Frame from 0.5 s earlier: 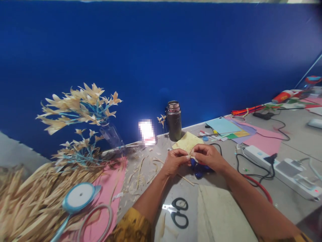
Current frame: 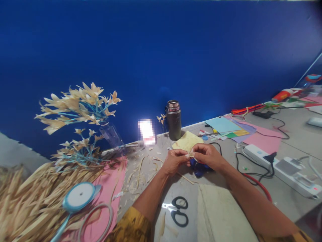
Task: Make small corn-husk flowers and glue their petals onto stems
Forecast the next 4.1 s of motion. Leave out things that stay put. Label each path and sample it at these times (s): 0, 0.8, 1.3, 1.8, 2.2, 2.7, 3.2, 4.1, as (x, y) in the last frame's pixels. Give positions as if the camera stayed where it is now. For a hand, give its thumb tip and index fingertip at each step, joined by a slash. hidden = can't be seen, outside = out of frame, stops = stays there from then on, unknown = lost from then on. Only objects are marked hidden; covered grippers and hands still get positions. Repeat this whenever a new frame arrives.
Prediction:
small corn-husk flower: (190, 156) (190, 154) (188, 151) (188, 151) (188, 151) (186, 153) (189, 151) (166, 169)
left hand: (192, 157)/(189, 157) (190, 154)/(188, 153) (188, 151)/(185, 151) (189, 151)/(185, 151) (188, 151)/(185, 151) (186, 149)/(183, 151) (191, 150)/(187, 152) (166, 173)/(165, 174)
right hand: (190, 154)/(192, 156) (190, 151)/(193, 153) (190, 151)/(190, 152) (190, 152)/(191, 153) (190, 153)/(190, 154) (189, 154)/(188, 154) (192, 150)/(191, 153) (186, 163)/(184, 167)

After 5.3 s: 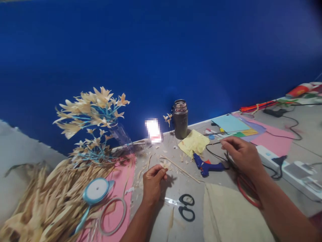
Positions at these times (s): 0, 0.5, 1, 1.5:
small corn-husk flower: (166, 165) (184, 150) (187, 150) (192, 153)
blue hot glue gun: (204, 167) (204, 166) (219, 158) (216, 162)
left hand: (167, 168)/(166, 172) (185, 153)/(182, 153) (185, 149)/(184, 150) (188, 155)/(189, 155)
right hand: (219, 147)/(216, 147) (218, 172)/(205, 162) (215, 164)/(211, 164) (214, 169)/(210, 167)

